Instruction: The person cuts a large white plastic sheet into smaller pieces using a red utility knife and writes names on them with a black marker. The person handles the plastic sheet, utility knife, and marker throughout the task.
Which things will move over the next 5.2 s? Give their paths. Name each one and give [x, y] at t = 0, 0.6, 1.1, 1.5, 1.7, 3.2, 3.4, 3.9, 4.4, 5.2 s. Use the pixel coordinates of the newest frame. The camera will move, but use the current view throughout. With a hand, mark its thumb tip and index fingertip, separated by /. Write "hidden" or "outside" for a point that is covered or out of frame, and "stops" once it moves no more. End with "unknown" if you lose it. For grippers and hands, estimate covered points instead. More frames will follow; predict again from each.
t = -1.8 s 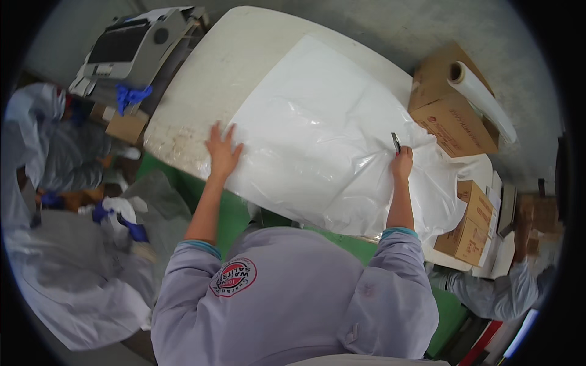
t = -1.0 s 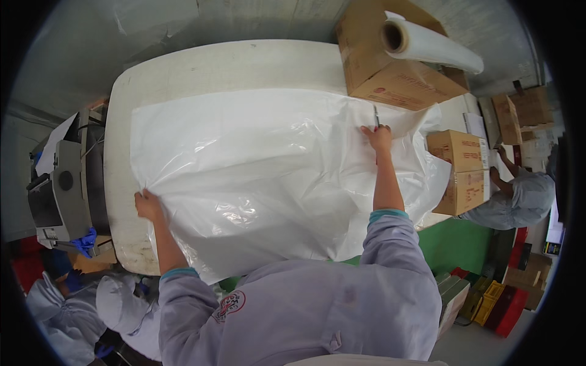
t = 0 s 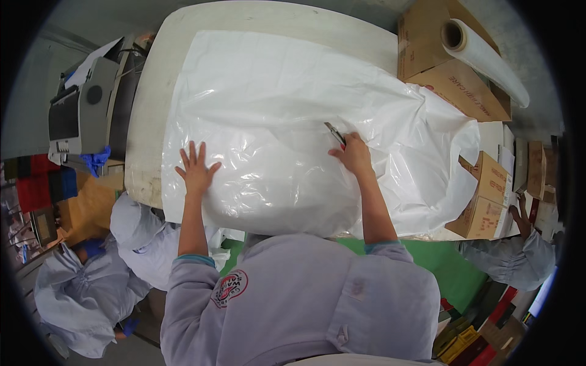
large white plastic sheet: [307, 137] [296, 146] [327, 134] [354, 137] [370, 119] [293, 125] stops
red utility knife: [341, 139] [363, 191] [355, 205] [339, 214] [346, 196] [320, 157] [272, 159] [202, 163] [207, 156] [243, 168]
left hand: [219, 164]/[203, 143] [231, 183]/[221, 157] [315, 59]/[319, 46] [359, 70]/[362, 65] [353, 24]/[353, 13] [201, 173]/[187, 151] [199, 178]/[191, 159] [181, 177]/[187, 149] [182, 176]/[189, 145] [176, 173]/[184, 141]
right hand: [336, 146]/[349, 141] [347, 196]/[362, 196] [340, 211]/[353, 203] [332, 219]/[343, 213] [336, 208]/[349, 200] [307, 150]/[321, 148] [259, 154]/[266, 150] [197, 164]/[195, 157] [187, 159]/[188, 155] [222, 166]/[222, 162]

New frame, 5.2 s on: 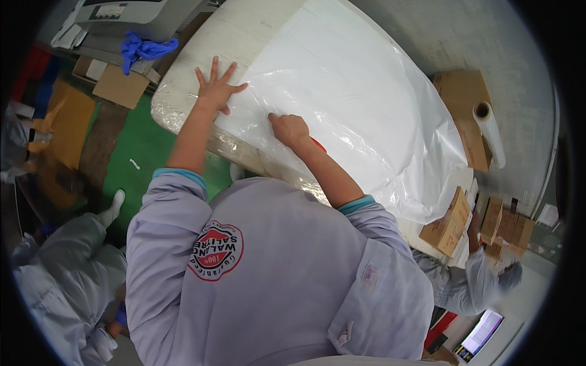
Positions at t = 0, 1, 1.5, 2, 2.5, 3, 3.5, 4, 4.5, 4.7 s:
large white plastic sheet: [343, 110] [343, 110] [343, 110] [343, 110] [352, 125] [353, 119] [350, 122] [343, 114] stops
red utility knife: [299, 134] [322, 161] [328, 170] [307, 220] [351, 200] [358, 200] [367, 177] [254, 113] [302, 130] [333, 144]
narrow white plastic strip: hidden hidden hidden hidden [196, 129] [117, 46] [229, 19] stops
left hand: [222, 114]/[245, 85] [276, 152]/[312, 129] [278, 155]/[320, 144] [282, 159]/[322, 143] [146, 133]/[153, 126] [167, 58]/[167, 37] [234, 116]/[234, 89] [233, 129]/[250, 97] [230, 127]/[245, 92] [224, 130]/[240, 91]
right hand: [278, 125]/[275, 121] [301, 147]/[302, 148] [309, 150]/[309, 149] [307, 190]/[304, 195] [343, 182]/[376, 182] [351, 183]/[379, 185] [358, 166]/[366, 155] [245, 115]/[246, 111] [276, 127]/[276, 127] [309, 142]/[310, 143]

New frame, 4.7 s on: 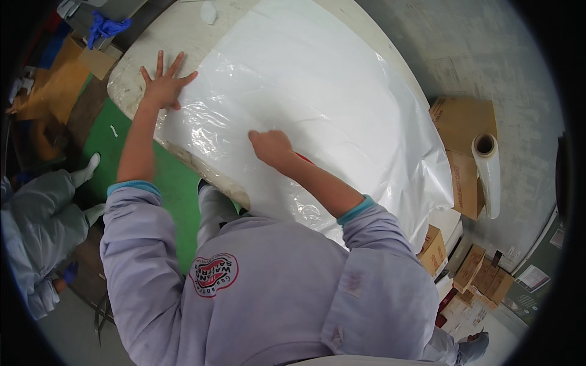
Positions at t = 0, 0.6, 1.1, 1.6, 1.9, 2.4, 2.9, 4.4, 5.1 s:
large white plastic sheet: [307, 114] [307, 114] [316, 134] [317, 109] stops
red utility knife: [286, 149] [372, 138] [345, 103] [311, 66] [285, 28] [348, 83] [383, 126] [348, 161] [287, 205]
left hand: [168, 113]/[194, 75] [170, 111]/[195, 74] [169, 118]/[189, 95] [249, 27]/[267, 8] [243, 30]/[271, 7] [237, 24]/[265, 2] [239, 20]/outside [343, 111]/[378, 126] [338, 137]/[371, 155]
right hand: [258, 142]/[260, 143] [351, 151]/[350, 145] [328, 244]/[347, 222] [289, 46]/[292, 44] [258, 19]/[259, 19] [328, 66]/[325, 66] [367, 107]/[365, 104] [349, 158]/[348, 159] [296, 178]/[290, 176]

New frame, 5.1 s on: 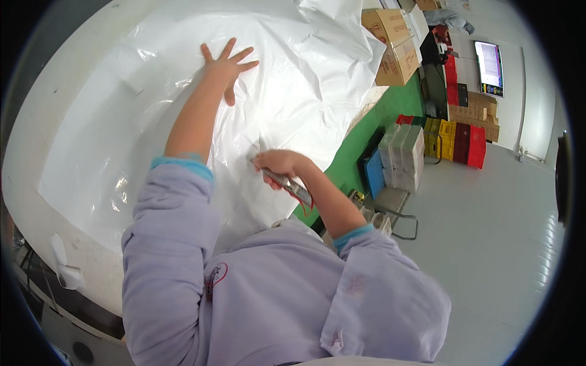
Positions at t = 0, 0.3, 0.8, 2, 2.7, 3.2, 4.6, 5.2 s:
large white plastic sheet: [229, 114] [239, 116] [274, 81] [311, 123] [301, 102] [299, 94] [317, 150] [300, 156]
red utility knife: [287, 183] [300, 121] [295, 109] [267, 125] [214, 145] [179, 167] [213, 165] [200, 209]
rounded white plastic piece: hidden hidden [42, 276] [98, 264] stops
left hand: [223, 102]/[256, 60] [236, 138]/[250, 106] unknown
right hand: [260, 165]/[256, 168] [281, 106]/[303, 90] [278, 93]/[307, 66] [247, 131]/[244, 122] [178, 141]/[185, 136] [171, 174]/[165, 170] [183, 182]/[187, 167] [167, 200]/[179, 186]

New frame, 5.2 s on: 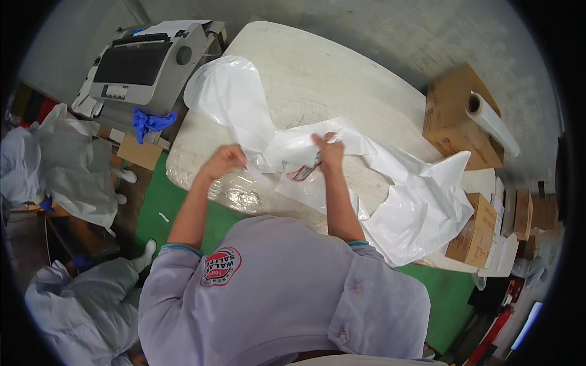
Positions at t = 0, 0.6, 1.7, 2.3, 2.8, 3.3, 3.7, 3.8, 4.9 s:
large white plastic sheet: [389, 188] [403, 200] [436, 217] [436, 222] [438, 221] [447, 227] [448, 231] [448, 231] [448, 225]
red utility knife: [314, 163] hidden [403, 241] [401, 246] [392, 266] [415, 259] [417, 261] [417, 260] [420, 264]
left hand: [244, 160]/[242, 158] [338, 160]/[334, 158] [401, 204]/[396, 200] [389, 213]/[387, 204] [397, 214]/[396, 205] [411, 217]/[405, 208] [413, 221]/[406, 210] [413, 220]/[405, 210] [417, 236]/[415, 216]
right hand: [314, 136]/[326, 140] [345, 177]/[364, 177] [410, 222]/[405, 222] [400, 228]/[399, 230] [400, 245]/[399, 237] [418, 240]/[412, 246] [419, 242]/[412, 248] stops

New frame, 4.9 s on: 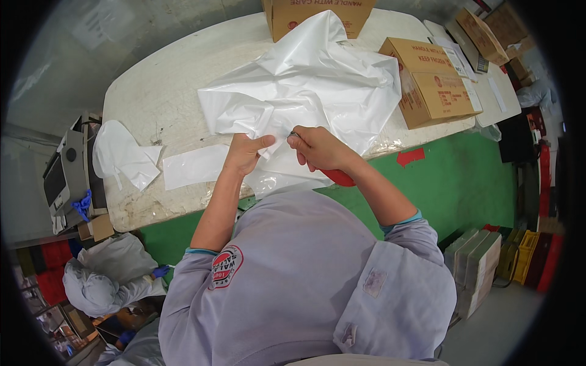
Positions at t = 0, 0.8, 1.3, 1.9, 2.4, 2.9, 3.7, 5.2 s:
large white plastic sheet: [304, 93] [293, 105] [245, 123] [173, 175] [140, 193] [150, 167] [270, 115] [162, 242]
red utility knife: [320, 162] [252, 141] [200, 160] [131, 194] [111, 199] [308, 63] [241, 129] [316, 49]
left hand: [274, 136]/[270, 118] [213, 158]/[192, 155] [189, 184]/[170, 180] [146, 206]/[112, 184] [121, 207]/[103, 214] [70, 201]/[69, 196] [203, 164]/[202, 158] [75, 331]/[67, 324]
right hand: [291, 138]/[298, 148] [227, 137]/[240, 137] [173, 178]/[198, 164] [124, 217]/[132, 198] [102, 211]/[111, 199] [280, 60]/[300, 63] [231, 148]/[217, 112] [313, 51]/[317, 41]

